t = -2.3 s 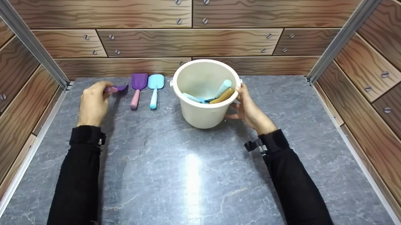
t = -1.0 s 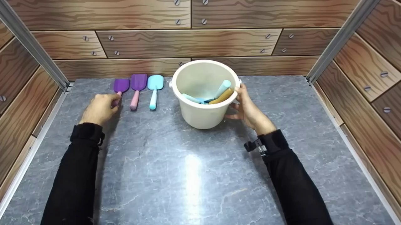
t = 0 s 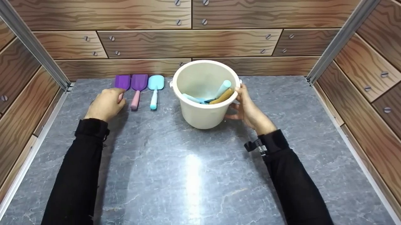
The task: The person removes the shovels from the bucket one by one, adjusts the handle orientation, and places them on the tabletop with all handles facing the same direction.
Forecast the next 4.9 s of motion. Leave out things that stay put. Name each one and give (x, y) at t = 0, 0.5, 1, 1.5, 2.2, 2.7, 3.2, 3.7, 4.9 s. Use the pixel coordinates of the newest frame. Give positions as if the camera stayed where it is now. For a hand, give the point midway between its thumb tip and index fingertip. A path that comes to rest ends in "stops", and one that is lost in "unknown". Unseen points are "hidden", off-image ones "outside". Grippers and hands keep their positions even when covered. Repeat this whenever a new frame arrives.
light blue pointed shovel: (220, 92) (220, 92) (220, 92) (220, 92) (220, 92) (220, 92) (220, 93) (220, 93) (202, 96)
left hand: (134, 100) (145, 90) (160, 83) (178, 81) (202, 90) (224, 92) (235, 91) (224, 98) (210, 94)

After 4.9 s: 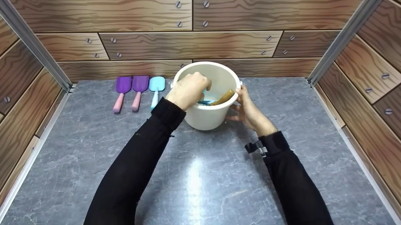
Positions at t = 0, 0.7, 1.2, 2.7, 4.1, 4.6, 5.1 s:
light blue pointed shovel: (203, 97) (200, 91) (198, 83) (163, 67) (118, 76) (110, 81) (102, 89)
left hand: (211, 96) (205, 90) (201, 86) (162, 80) (120, 88) (112, 91) (105, 96)

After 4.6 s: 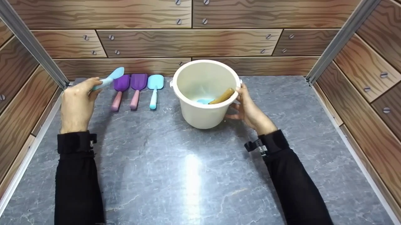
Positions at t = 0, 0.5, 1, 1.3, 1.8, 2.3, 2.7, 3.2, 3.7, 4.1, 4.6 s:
light blue pointed shovel: (108, 79) (100, 87) (98, 95) (98, 96) (100, 94) stops
left hand: (110, 89) (103, 95) (100, 100) (101, 102) (104, 105) (104, 107) (104, 108) (110, 98) (138, 84) (166, 89) (174, 92)

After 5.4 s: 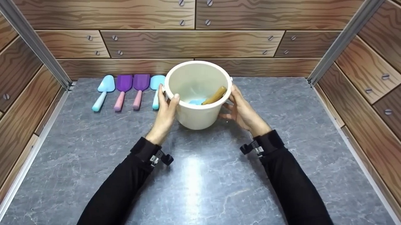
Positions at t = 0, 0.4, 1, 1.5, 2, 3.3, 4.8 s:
white plastic bucket: (198, 96) (194, 93) (189, 91) stops
green shovel with wooden handle: (215, 96) (215, 96) (215, 96) (215, 96) (215, 96) (202, 93) (205, 77)
left hand: (175, 94) (172, 91) (167, 89) stops
right hand: (234, 88) (229, 85) (224, 83) (220, 73) (211, 85) (213, 96) (215, 74)

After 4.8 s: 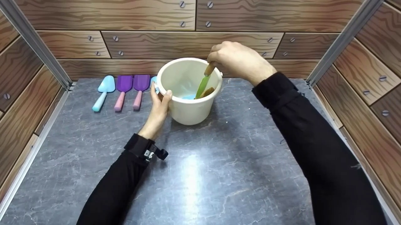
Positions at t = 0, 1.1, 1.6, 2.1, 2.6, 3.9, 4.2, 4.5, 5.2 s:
green shovel with wooden handle: (206, 77) (213, 52) (222, 44) (229, 45) (234, 52) (235, 74) (236, 78) (236, 83) (236, 85)
right hand: (216, 75) (228, 52) (239, 43) (245, 46) (247, 54) (247, 76) (247, 81) (247, 85) (246, 88)

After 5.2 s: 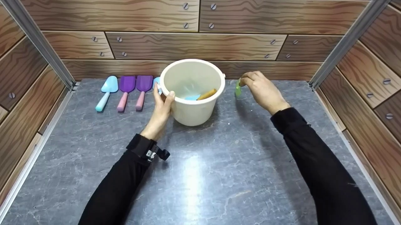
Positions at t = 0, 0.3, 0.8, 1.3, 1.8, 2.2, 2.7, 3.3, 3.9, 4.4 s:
green shovel with wooden handle: (239, 87) (239, 86) (238, 86) (235, 89) (232, 91) (230, 91) stops
right hand: (249, 90) (249, 90) (246, 92) (242, 97) (237, 101) (233, 104) (231, 106) (231, 106) (232, 96) (235, 84)

